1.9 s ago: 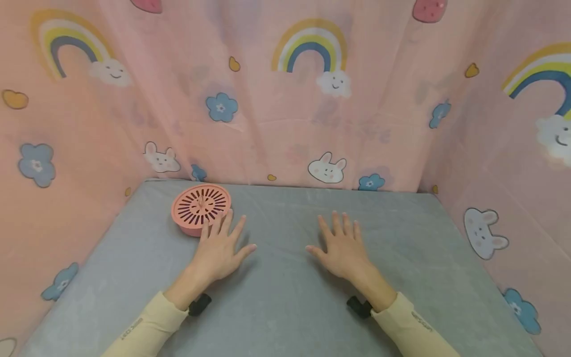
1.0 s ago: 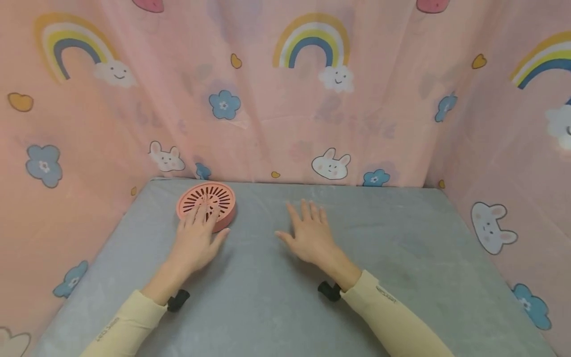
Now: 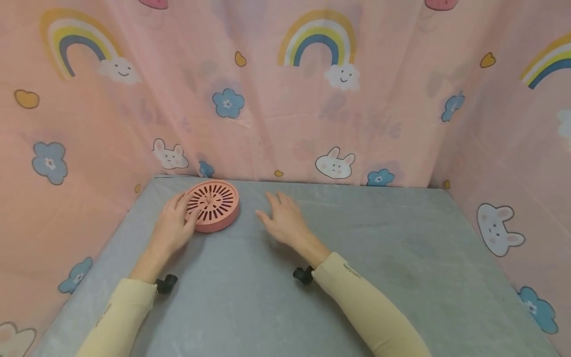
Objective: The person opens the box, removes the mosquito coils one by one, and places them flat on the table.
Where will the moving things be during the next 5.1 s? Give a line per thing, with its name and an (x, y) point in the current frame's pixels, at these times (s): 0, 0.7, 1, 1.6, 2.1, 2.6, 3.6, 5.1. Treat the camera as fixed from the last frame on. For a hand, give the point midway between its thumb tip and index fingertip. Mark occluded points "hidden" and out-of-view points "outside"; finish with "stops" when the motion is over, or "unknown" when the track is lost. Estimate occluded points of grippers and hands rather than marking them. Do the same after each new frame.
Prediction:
round pink box base: (212, 213) (212, 213) (212, 213) (212, 213) (214, 213) (224, 211) (261, 206) (307, 218)
pink slotted lid: (211, 202) (211, 202) (212, 202) (212, 201) (214, 201) (224, 200) (261, 197) (307, 209)
left hand: (204, 201) (200, 200) (202, 200) (203, 201) (204, 200) (214, 199) (250, 196) (296, 209)
right hand: (271, 201) (253, 198) (244, 199) (238, 202) (239, 202) (250, 201) (289, 197) (336, 211)

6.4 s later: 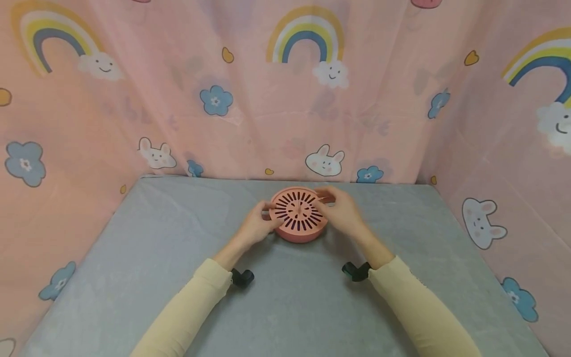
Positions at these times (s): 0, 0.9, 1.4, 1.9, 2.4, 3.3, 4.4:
pink slotted lid: (298, 210) (297, 210) (298, 209) (313, 206) (331, 198) (349, 199) (346, 206)
right hand: (322, 196) (304, 200) (305, 199) (320, 195) (339, 187) (356, 188) (359, 195)

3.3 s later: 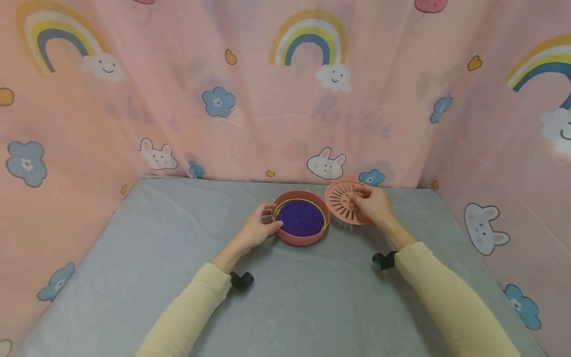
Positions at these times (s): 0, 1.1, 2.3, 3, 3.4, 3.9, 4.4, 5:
purple mosquito coil: (300, 218) (300, 218) (300, 218) (300, 218) (299, 219) (301, 217) (304, 216) (312, 213)
right hand: (358, 191) (361, 198) (324, 192) (305, 200) (304, 204) (307, 202) (315, 199) (329, 196)

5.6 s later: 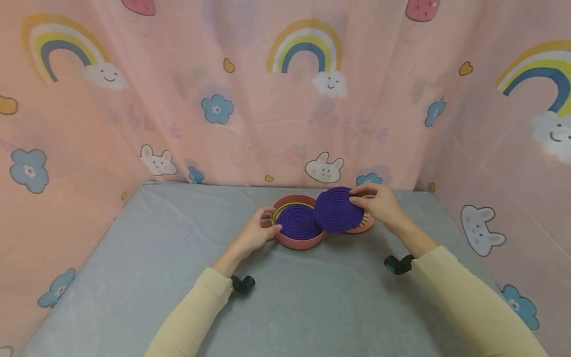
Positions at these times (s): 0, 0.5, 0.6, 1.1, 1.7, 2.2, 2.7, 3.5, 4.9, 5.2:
purple mosquito coil: (339, 209) (373, 206) (380, 207) (397, 219) (401, 224) stops
right hand: (357, 195) (395, 195) (402, 196) (419, 208) (421, 216) (427, 219) (414, 213) (359, 206) (305, 202) (301, 203)

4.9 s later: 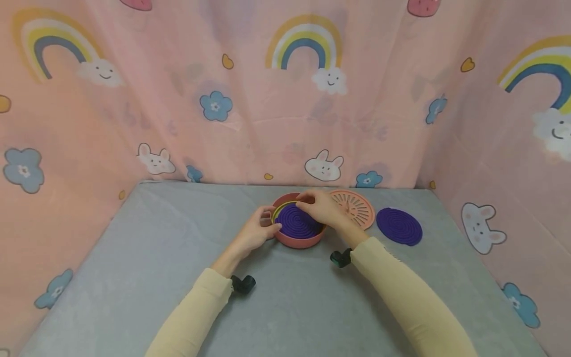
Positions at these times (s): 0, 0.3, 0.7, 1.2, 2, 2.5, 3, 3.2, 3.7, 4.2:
purple mosquito coil: (298, 221) (298, 221) (299, 221) (299, 221) (301, 218) (303, 216) (321, 212) (331, 214) (366, 223) (408, 236)
right hand: (305, 201) (301, 202) (301, 205) (302, 205) (309, 204) (315, 198) (336, 195) (346, 197) (383, 206) (426, 223)

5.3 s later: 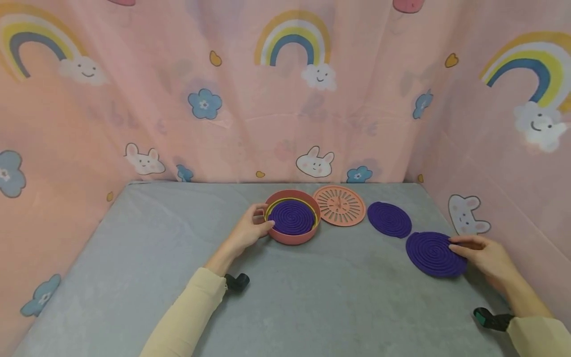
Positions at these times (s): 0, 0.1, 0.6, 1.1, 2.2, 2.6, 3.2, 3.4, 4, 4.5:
right hand: (454, 243) (454, 244) (450, 239) (416, 227) (338, 202) (319, 198) (299, 199) (294, 201) (291, 205) (294, 201)

